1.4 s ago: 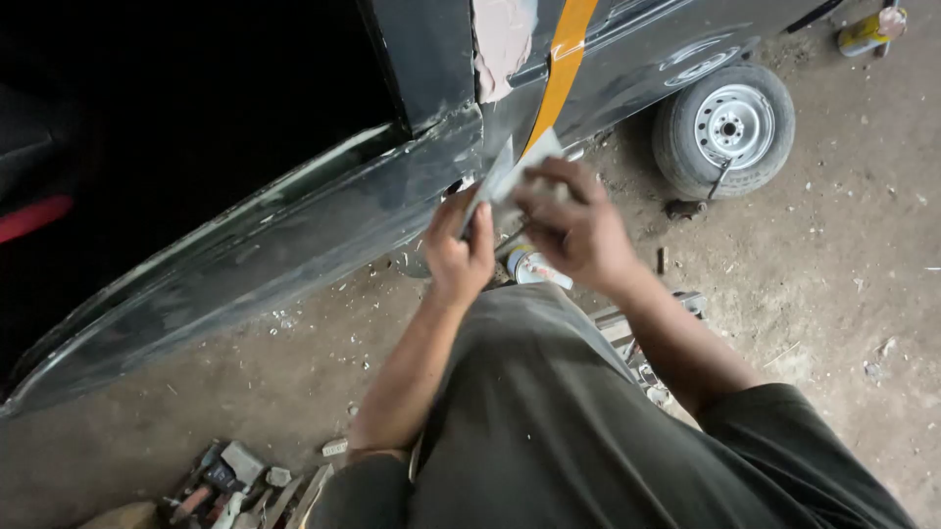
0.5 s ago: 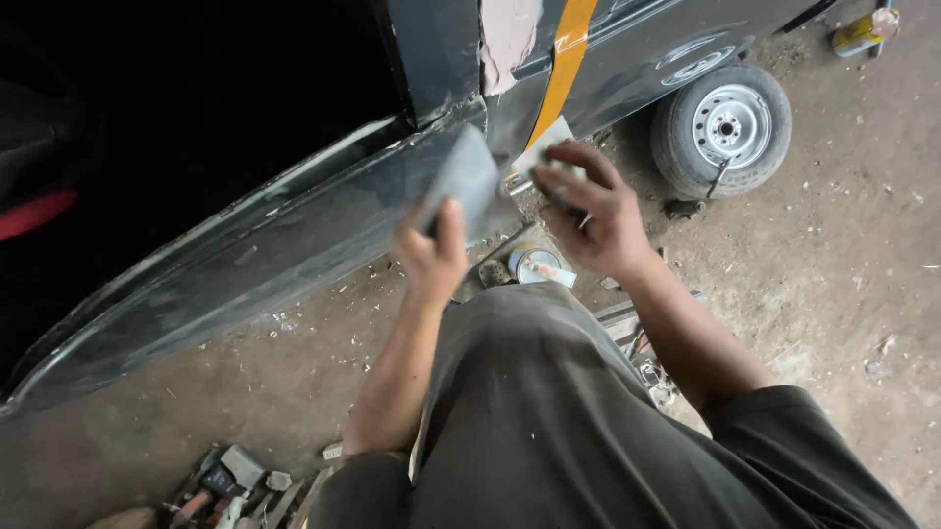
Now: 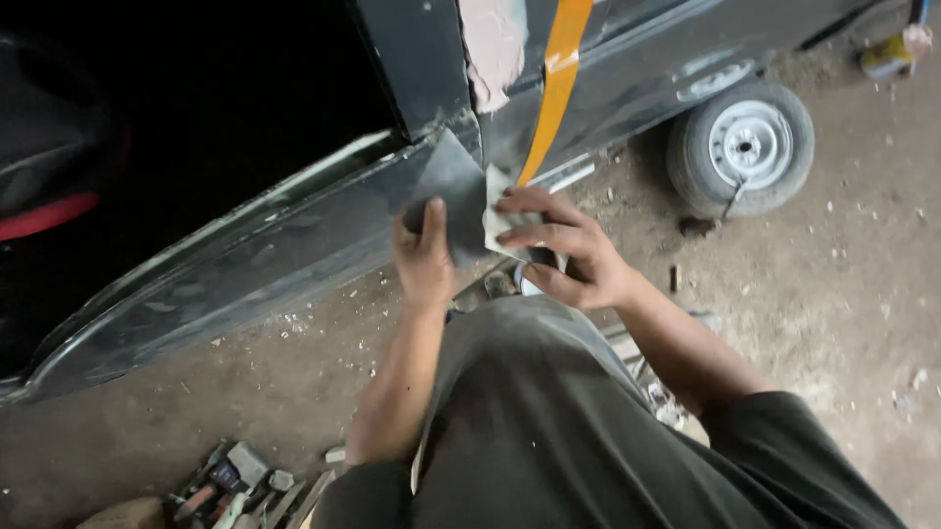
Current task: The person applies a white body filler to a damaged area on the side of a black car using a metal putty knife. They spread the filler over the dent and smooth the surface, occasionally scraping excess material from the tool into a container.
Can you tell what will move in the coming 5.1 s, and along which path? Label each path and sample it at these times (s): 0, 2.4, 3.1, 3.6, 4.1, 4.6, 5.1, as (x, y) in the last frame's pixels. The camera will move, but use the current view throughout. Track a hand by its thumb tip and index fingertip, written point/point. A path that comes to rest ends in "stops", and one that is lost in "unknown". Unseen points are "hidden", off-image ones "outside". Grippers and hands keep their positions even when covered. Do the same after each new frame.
large triangular metal putty knife: (451, 191) (378, 194) (352, 113) (263, 114) (301, 151) (351, 162) (360, 158)
small metal filler spreader: (509, 217) outside (467, 94) outside outside outside outside
left hand: (435, 207)/(438, 203) (350, 199)/(366, 208) (306, 123)/(321, 106) (251, 158)/(224, 119) (269, 175)/(267, 138) (322, 181)/(318, 158) (324, 171)/(328, 156)
right hand: (531, 269)/(505, 245) outside (506, 159)/(455, 110) (558, 48)/(520, 9) unknown

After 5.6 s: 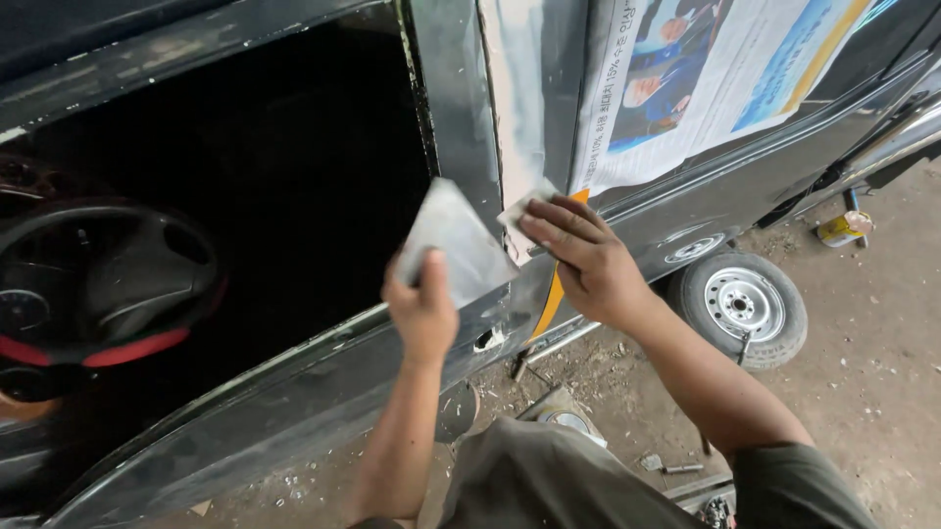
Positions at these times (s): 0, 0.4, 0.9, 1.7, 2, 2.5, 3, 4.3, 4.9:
large triangular metal putty knife: (451, 245) (388, 250) (407, 259) (451, 265) (471, 265) (439, 255) (488, 252) (450, 289) (453, 285)
small metal filler spreader: (529, 215) (504, 192) (506, 220) (509, 266) (516, 251) (518, 272) (537, 229) (539, 90) (549, 88)
left hand: (432, 253)/(434, 244) (382, 266)/(378, 247) (388, 278)/(379, 255) (424, 269)/(428, 263) (454, 274)/(452, 264) (433, 273)/(426, 263) (465, 270)/(459, 260) (436, 307)/(433, 286) (439, 301)/(431, 284)
right hand: (557, 255)/(516, 227) (546, 220)/(508, 194) unknown

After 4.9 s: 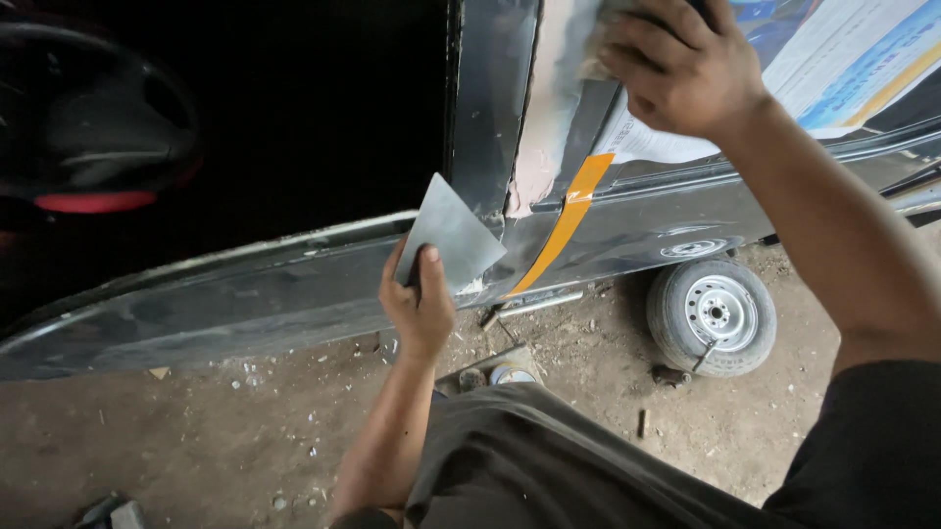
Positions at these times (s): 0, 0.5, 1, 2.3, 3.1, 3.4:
large triangular metal putty knife: (448, 238) (457, 239) (458, 237) (457, 238) (482, 220) (455, 200)
small metal filler spreader: (603, 44) hidden hidden (587, 66) (532, 202) (547, 190)
left hand: (431, 251)/(425, 232) (433, 249)/(432, 232) (438, 249)/(435, 233) (436, 249)/(433, 230) (465, 231)/(463, 219) (443, 228)/(436, 206)

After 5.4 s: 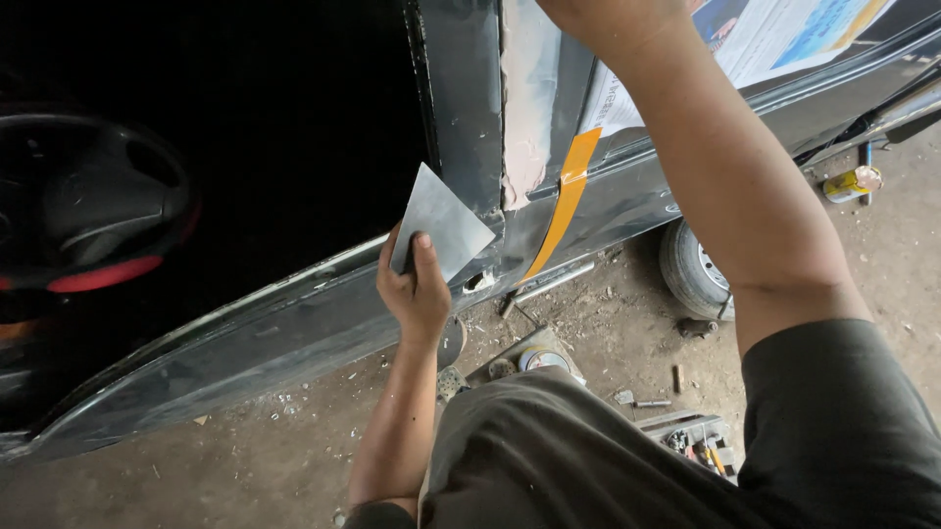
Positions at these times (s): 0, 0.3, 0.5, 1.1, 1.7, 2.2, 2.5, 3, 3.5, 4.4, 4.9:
large triangular metal putty knife: (440, 225) (441, 224) (442, 222) (441, 221) (452, 224) (480, 241) (468, 230) (509, 244) (401, 250) (410, 292) (430, 300)
small metal filler spreader: hidden hidden (521, 29) (555, 57) (497, 232) (516, 249) (519, 262) (545, 245) (537, 244) (550, 194) (545, 192)
left hand: (423, 240)/(423, 222) (425, 237)/(418, 218) (425, 236)/(416, 216) (427, 234)/(420, 214) (432, 229)/(438, 227) (471, 256)/(465, 241) (458, 251)/(452, 247) (492, 259)/(488, 244) (392, 259)/(385, 251) (395, 300)/(390, 294) (416, 303)/(412, 294)

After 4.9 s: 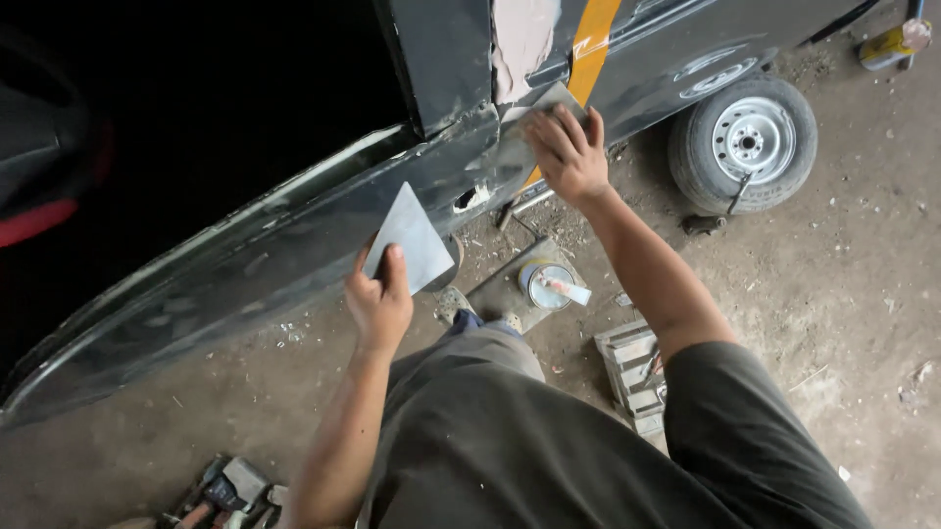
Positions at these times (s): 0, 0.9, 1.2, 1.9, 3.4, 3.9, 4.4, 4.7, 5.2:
large triangular metal putty knife: (410, 242) (413, 255) (389, 272) (385, 320) (539, 292) (495, 252) (515, 233) (518, 228) (460, 214)
small metal filler spreader: (543, 113) (508, 273) (500, 221) (511, 305) (612, 321) (600, 193) (586, 242) (588, 207) (514, 51)
left hand: (394, 246)/(391, 236) (383, 264)/(382, 256) (362, 285)/(364, 275) (389, 338)/(363, 315) (527, 274)/(545, 277) (472, 263)/(476, 239) (497, 247)/(502, 250) (508, 238)/(506, 235) (461, 236)/(449, 228)
right hand: (547, 153)/(533, 134) (529, 283)/(505, 270) (535, 234)/(506, 204) (527, 326)/(525, 318) (616, 284)/(601, 264) (632, 199)/(627, 165) (620, 254)/(602, 225) (593, 239)/(578, 219) (548, 90)/(515, 71)

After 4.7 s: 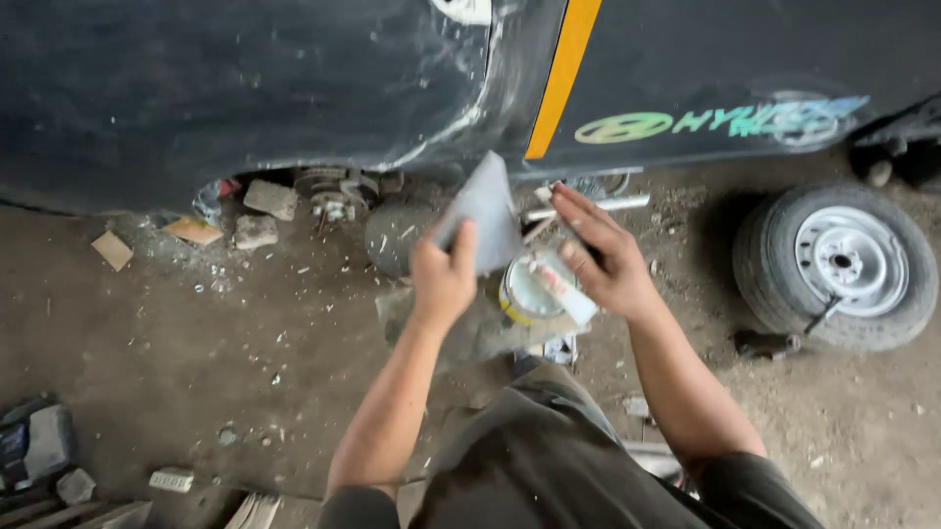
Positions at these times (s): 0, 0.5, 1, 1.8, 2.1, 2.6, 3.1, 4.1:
large triangular metal putty knife: (482, 215) (424, 172) (425, 179) (486, 189) (448, 191) (466, 211) (424, 234) (460, 209)
small metal filler spreader: (562, 220) (536, 30) (534, 99) (532, 201) (555, 236) (506, 229) (552, 158) (571, 189)
left hand: (468, 221)/(469, 219) (415, 193)/(408, 183) (409, 194)/(407, 195) (464, 194)/(474, 193) (429, 205)/(423, 180) (440, 239)/(455, 198) (451, 222)/(470, 217) (437, 214)/(446, 219)
right hand: (555, 255)/(548, 229) (558, 84)/(529, 49) unknown

